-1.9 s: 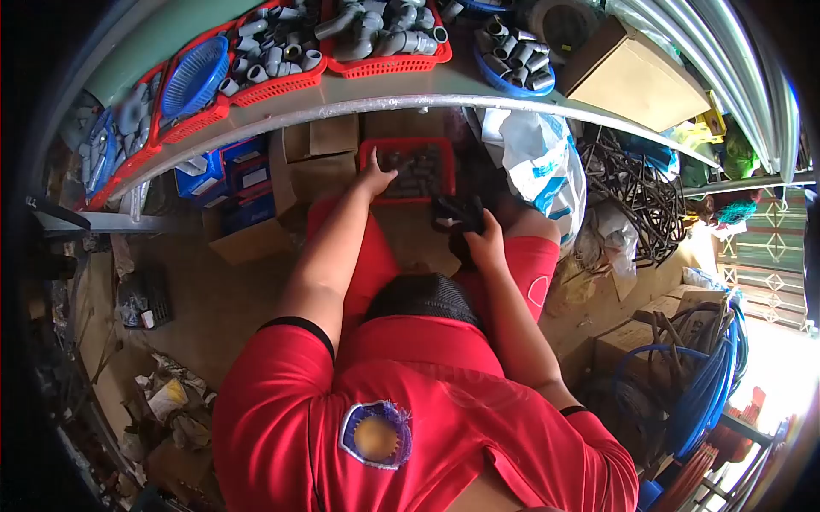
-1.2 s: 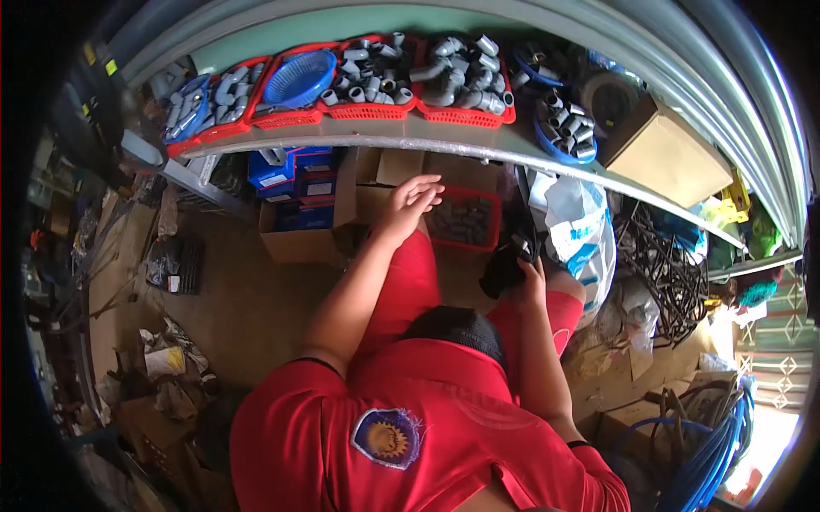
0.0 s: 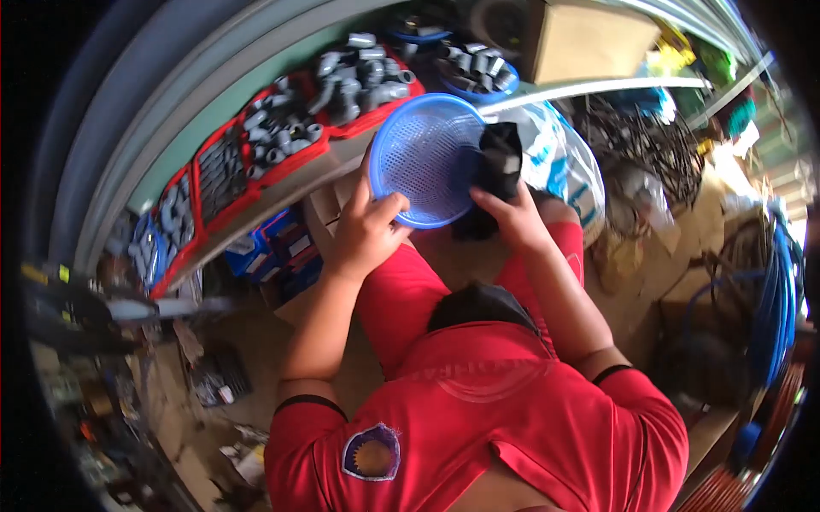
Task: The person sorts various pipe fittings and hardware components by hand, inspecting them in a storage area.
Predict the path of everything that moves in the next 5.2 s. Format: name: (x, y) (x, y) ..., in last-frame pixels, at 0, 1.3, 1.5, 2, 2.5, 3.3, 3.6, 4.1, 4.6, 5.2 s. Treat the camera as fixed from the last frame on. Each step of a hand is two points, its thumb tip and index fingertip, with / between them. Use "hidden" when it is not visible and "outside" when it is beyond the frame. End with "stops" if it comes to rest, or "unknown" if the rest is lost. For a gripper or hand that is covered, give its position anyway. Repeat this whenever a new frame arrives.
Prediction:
round blue plastic basket: (428, 160) (417, 168) (427, 168) (450, 170) (445, 257) (501, 189) (495, 141) (460, 134) (451, 143) (439, 155)
black cloth: (495, 173) (499, 229) (530, 194) (536, 208) (549, 210) (583, 188) (558, 206) (535, 186) (550, 176) (525, 167)
left hand: (414, 218)/(401, 205) (469, 175)/(489, 171) (469, 175)/(492, 174) (475, 174)/(504, 181) (488, 186)/(516, 192) (464, 192)/(489, 158) (487, 181)/(495, 173) (459, 170)/(470, 154) (499, 200)/(524, 180) (415, 159)/(465, 141)
right hand: (476, 191)/(482, 164) (483, 299)/(469, 246) (502, 257)/(493, 184) (501, 264)/(503, 194) (542, 209)/(525, 180) (594, 171)/(567, 135) (510, 235)/(542, 170) (501, 238)/(506, 163) (524, 206)/(523, 137) (500, 218)/(528, 143)

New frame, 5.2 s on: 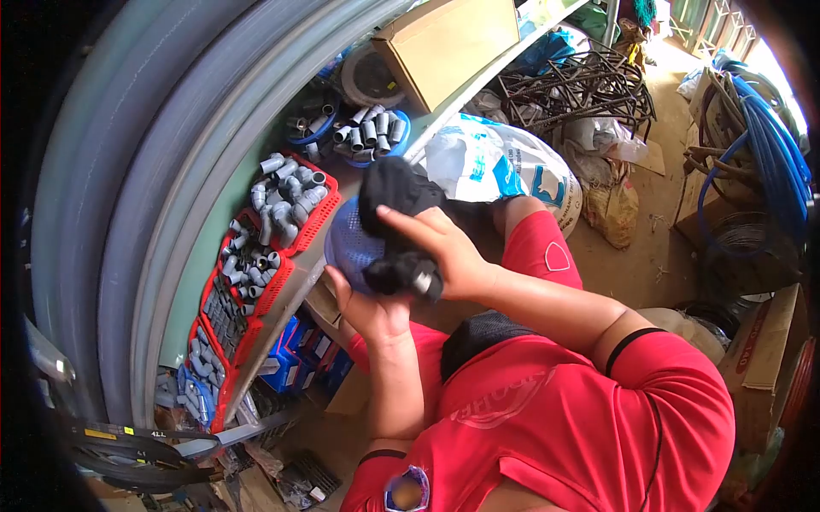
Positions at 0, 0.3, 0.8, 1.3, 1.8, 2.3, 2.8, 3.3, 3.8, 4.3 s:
round blue plastic basket: (354, 243) (380, 235) (362, 222) (401, 238) (414, 269) (437, 240) (441, 229) (423, 225) (412, 238) (422, 230)
black cloth: (400, 228) (421, 211) (431, 246) (481, 241) (473, 253) (465, 217) (465, 217) (463, 224) (468, 207) (480, 235)
left hand: (324, 266)/(359, 225) (337, 260)/(354, 232) (315, 261)/(340, 226) (337, 262)/(383, 236) (365, 273)/(397, 244) (392, 272)/(395, 245) (380, 269)/(384, 237) (381, 257)/(372, 223) (366, 258)/(365, 234) (377, 257)/(375, 236)
right hand: (405, 280)/(387, 209) (416, 227)/(409, 172) (414, 301)/(376, 269) (434, 281)/(419, 244) (467, 321)/(441, 298) (418, 250)/(411, 228) (408, 254)/(405, 235) (421, 280)/(395, 210) (407, 235)/(401, 214) (430, 267)/(417, 245)

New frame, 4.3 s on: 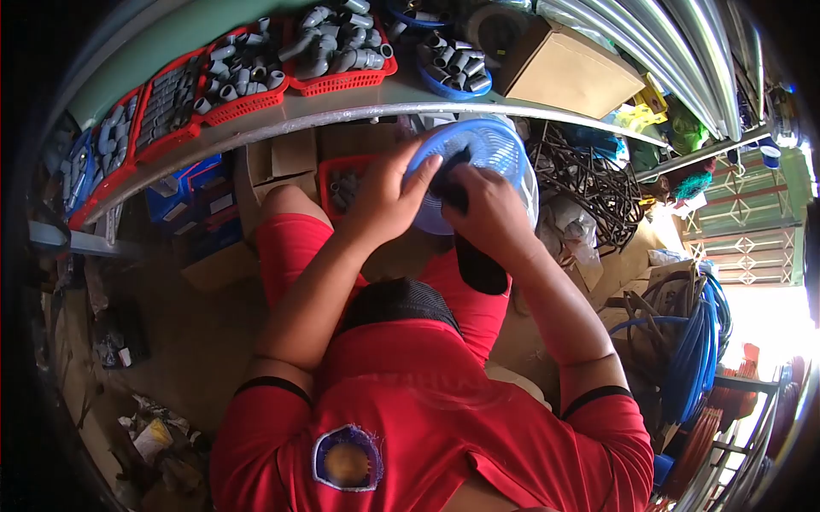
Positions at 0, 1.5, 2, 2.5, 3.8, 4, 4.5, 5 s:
round blue plastic basket: (471, 172) (269, 122) (134, 111) (153, 108) stops
black cloth: (466, 215) (514, 237) (467, 235) (465, 230) (368, 27) stops
red rectangular basket of fittings: (346, 186) (346, 186) (346, 186) (346, 186) (346, 186) (346, 186) (367, 181) (387, 182)
left hand: (440, 157)/(444, 139) (214, 149)/(216, 130) (114, 140)/(119, 137) (124, 118)/(122, 132) (245, 243)/(235, 227) (276, 213)/(257, 185) (317, 199)/(308, 184) (300, 205)/(292, 197)
right hand: (447, 206)/(455, 179) (536, 218)/(513, 205) (497, 214)/(474, 201) (487, 209)/(464, 199) (421, 182)/(420, 189) (415, 206)/(417, 210) (394, 201)/(408, 200) (414, 208)/(413, 212)

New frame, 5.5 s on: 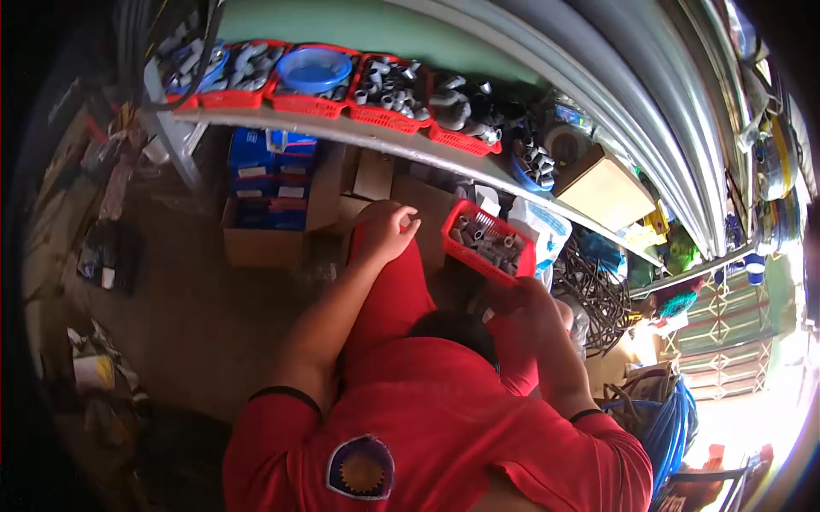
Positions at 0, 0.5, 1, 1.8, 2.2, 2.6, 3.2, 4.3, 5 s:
red rectangular basket of fittings: (488, 242) (438, 200) (312, 171) (326, 147) (389, 129) (395, 130) (399, 141) (397, 132) (404, 126)
gray fitting with hexagonal threaded end: hidden hidden (280, 166) (280, 166) (280, 166) (280, 166) (280, 166) (320, 134) (284, 108)
left hand: (415, 222)/(412, 214) (385, 225)/(380, 201) (247, 229)/(238, 190) (266, 145)/(249, 123) (376, 98)/(382, 79) (580, 114)/(595, 77) (550, 81)/(567, 59) (386, 107)/(382, 92) (392, 65)/(384, 54)
right hand: (511, 282)/(501, 283) (489, 246)/(482, 234) (407, 130)/(373, 134) (410, 122)/(388, 115) (457, 125)/(435, 114) (470, 128)/(451, 116) (460, 132)/(440, 119) (462, 130)/(446, 106) (468, 128)/(463, 105)

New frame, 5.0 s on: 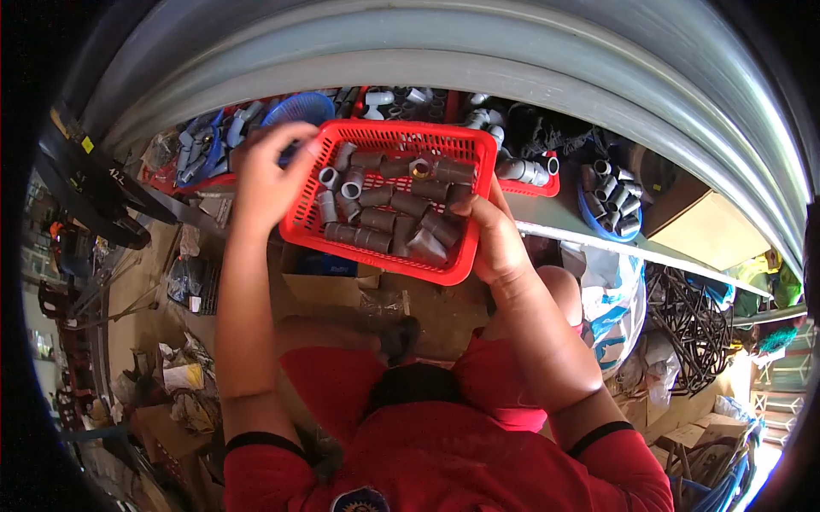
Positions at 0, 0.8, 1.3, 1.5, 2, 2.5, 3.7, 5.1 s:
red rectangular basket of fittings: (389, 200) (409, 182) (414, 176) (415, 176) (415, 175) (417, 173) (420, 171) (427, 172)
gray fitting with hexagonal threaded end: (303, 160) (272, 137) (288, 141) (290, 135) (292, 133) hidden hidden hidden
gray pipe socket fitting: (351, 186) (351, 186) (351, 186) (351, 186) (351, 186) (351, 186) (268, 130) hidden
left hand: (317, 145)/(310, 128) (284, 135)/(273, 128) (301, 139)/(292, 117) (302, 140)/(301, 117) (301, 133)/(302, 117) (320, 115)/(321, 109) (277, 124)/(270, 119) (310, 111)/(304, 92)
right hand: (459, 207)/(462, 154) (476, 193)/(488, 144) (480, 189)/(491, 143) (480, 190)/(492, 143) (479, 189)/(492, 144) (478, 187)/(495, 143) (484, 181)/(503, 140) (492, 186)/(510, 137)

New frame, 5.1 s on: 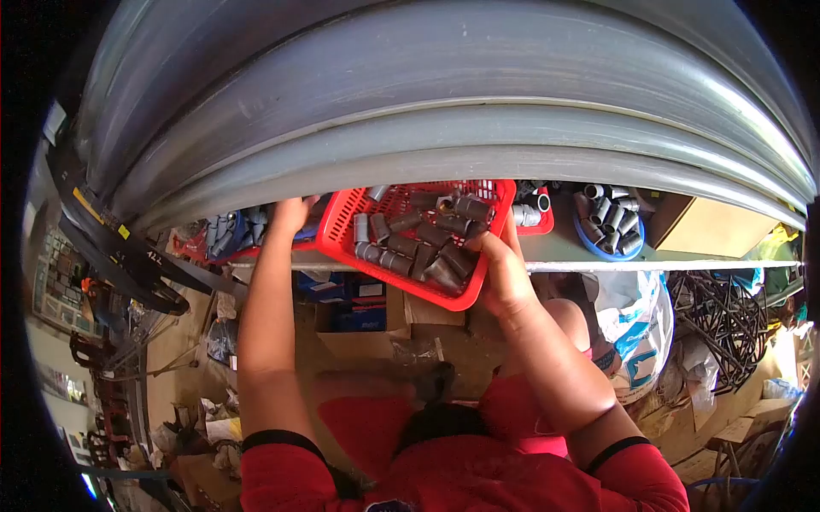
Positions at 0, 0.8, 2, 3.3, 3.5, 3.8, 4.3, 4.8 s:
red rectangular basket of fittings: (416, 238) (403, 250) (414, 237) (414, 238) (413, 240) (414, 240) (417, 242) (408, 248)
gray pipe elbow: (378, 193) (377, 216) hidden hidden hidden hidden hidden hidden
light gray straight pipe coupling: (361, 228) (361, 228) (361, 228) (361, 228) (361, 228) (361, 228) (351, 242) (339, 261)
left hand: (317, 188)/(308, 170) (373, 227)/(375, 205) (313, 175)/(304, 166) (290, 177)/(269, 167) (295, 169)/(283, 158) (304, 166)/(291, 157) (366, 255)/(364, 232) (359, 267)/(366, 242)
right hand: (473, 242)/(488, 190) (445, 255)/(465, 207) (469, 235)/(482, 188) (472, 239)/(481, 191) (470, 238)/(481, 190) (471, 237)/(480, 188) (470, 247)/(478, 198) (470, 255)/(470, 210)

